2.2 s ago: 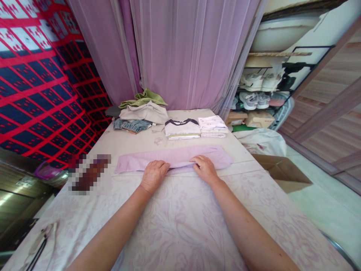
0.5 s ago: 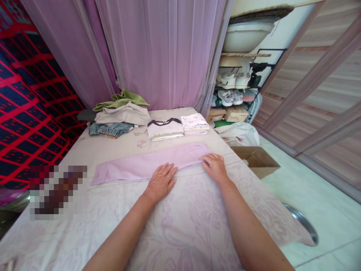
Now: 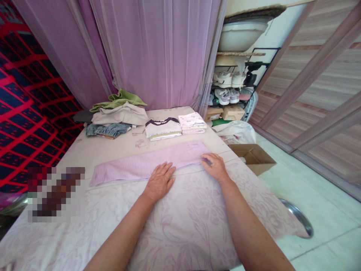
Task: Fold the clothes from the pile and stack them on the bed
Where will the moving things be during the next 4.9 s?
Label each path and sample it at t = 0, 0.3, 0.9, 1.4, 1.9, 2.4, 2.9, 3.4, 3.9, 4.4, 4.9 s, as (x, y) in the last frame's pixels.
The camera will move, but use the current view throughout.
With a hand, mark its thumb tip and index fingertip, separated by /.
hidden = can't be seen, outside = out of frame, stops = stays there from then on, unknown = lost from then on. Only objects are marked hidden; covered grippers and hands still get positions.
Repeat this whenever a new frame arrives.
left hand: (173, 179)/(175, 169) (173, 179)/(175, 169) (174, 176)/(175, 168) (172, 169)/(173, 169) (173, 176)/(176, 170) (100, 172)/(97, 170) (103, 172)/(98, 176) (97, 173)/(91, 170) (101, 171)/(98, 164) (147, 179)/(148, 178) (151, 182)/(150, 177)
right hand: (202, 161)/(199, 158) (198, 161)/(196, 160) (203, 163)/(194, 158) (189, 166)/(187, 164) (184, 161)/(179, 156) (169, 164)/(168, 157) stops

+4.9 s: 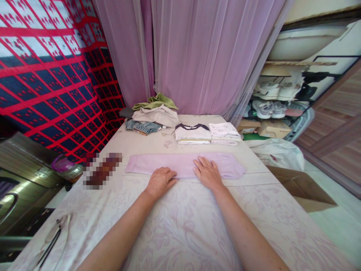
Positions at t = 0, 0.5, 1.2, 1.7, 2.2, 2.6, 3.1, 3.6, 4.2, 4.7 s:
left hand: (176, 181)/(176, 176) (175, 180)/(178, 179) (182, 185)/(183, 172) (171, 158)/(171, 156) (166, 157)/(167, 155) (165, 155)/(163, 157) (166, 155)/(168, 152) (183, 172)/(184, 162) (185, 175)/(185, 161) unknown

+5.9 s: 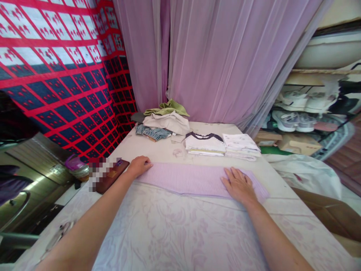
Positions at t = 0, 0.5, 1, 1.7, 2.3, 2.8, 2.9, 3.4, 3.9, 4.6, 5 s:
left hand: (151, 165)/(149, 165) (149, 162)/(147, 162) (149, 164)/(150, 159) (158, 172)/(155, 163) (176, 179)/(176, 170) (197, 202)/(200, 187) (196, 201)/(199, 188) (188, 191)/(188, 190) (190, 192)/(190, 187) (189, 183)/(189, 184) (190, 194)/(191, 186)
right hand: (223, 177)/(226, 170) (223, 177)/(225, 170) (223, 177)/(226, 170) (223, 177)/(226, 170) (212, 185)/(212, 175) (203, 195)/(199, 181) (206, 195)/(202, 182) (226, 198)/(221, 190) (228, 193)/(224, 188) (227, 194)/(224, 183) (236, 190)/(228, 183)

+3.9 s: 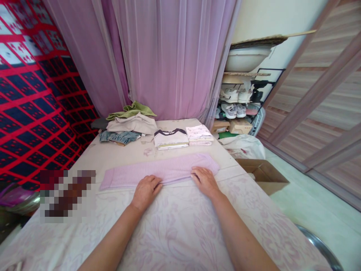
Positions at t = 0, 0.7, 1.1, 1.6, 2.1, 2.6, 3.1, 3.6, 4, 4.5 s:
left hand: (161, 185)/(162, 181) (159, 177)/(160, 179) (162, 186)/(162, 180) (136, 175)/(137, 174) (140, 161)/(137, 164) (123, 169)/(120, 175) (124, 168)/(124, 165) (155, 163)/(155, 161) (154, 162)/(153, 167) (161, 161)/(160, 163)
right hand: (192, 176)/(189, 173) (191, 177)/(189, 169) (198, 171)/(192, 168) (197, 164)/(191, 161) (191, 155)/(189, 158) (207, 157)/(206, 155) (203, 151)/(203, 147) (181, 160)/(178, 159) stops

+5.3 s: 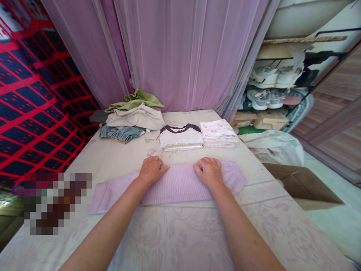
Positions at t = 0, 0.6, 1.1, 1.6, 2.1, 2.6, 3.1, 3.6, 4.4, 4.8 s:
left hand: (168, 166)/(161, 170) (168, 171)/(169, 169) (170, 166)/(170, 166) (178, 185)/(178, 170) stops
right hand: (197, 164)/(197, 167) (199, 168)/(197, 167) (194, 166)/(193, 166) (188, 169)/(185, 170) (207, 163)/(204, 162) (218, 156)/(216, 158) (201, 178)/(199, 169) (218, 164)/(214, 157) (216, 159)/(215, 161) (223, 161)/(216, 159)

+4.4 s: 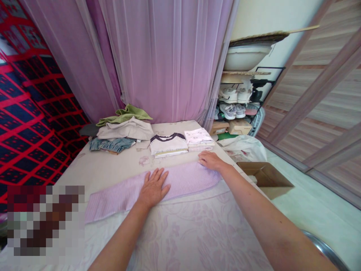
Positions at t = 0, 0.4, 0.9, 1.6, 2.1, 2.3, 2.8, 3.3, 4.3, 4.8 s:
right hand: (200, 161)/(199, 163) (205, 162)/(200, 161) (204, 160)/(199, 155) (185, 191)/(181, 182) (185, 192)/(181, 184) (185, 192)/(181, 184) (185, 192)/(182, 184) (184, 192)/(181, 184) (142, 204)/(142, 191) (129, 199)/(130, 191)

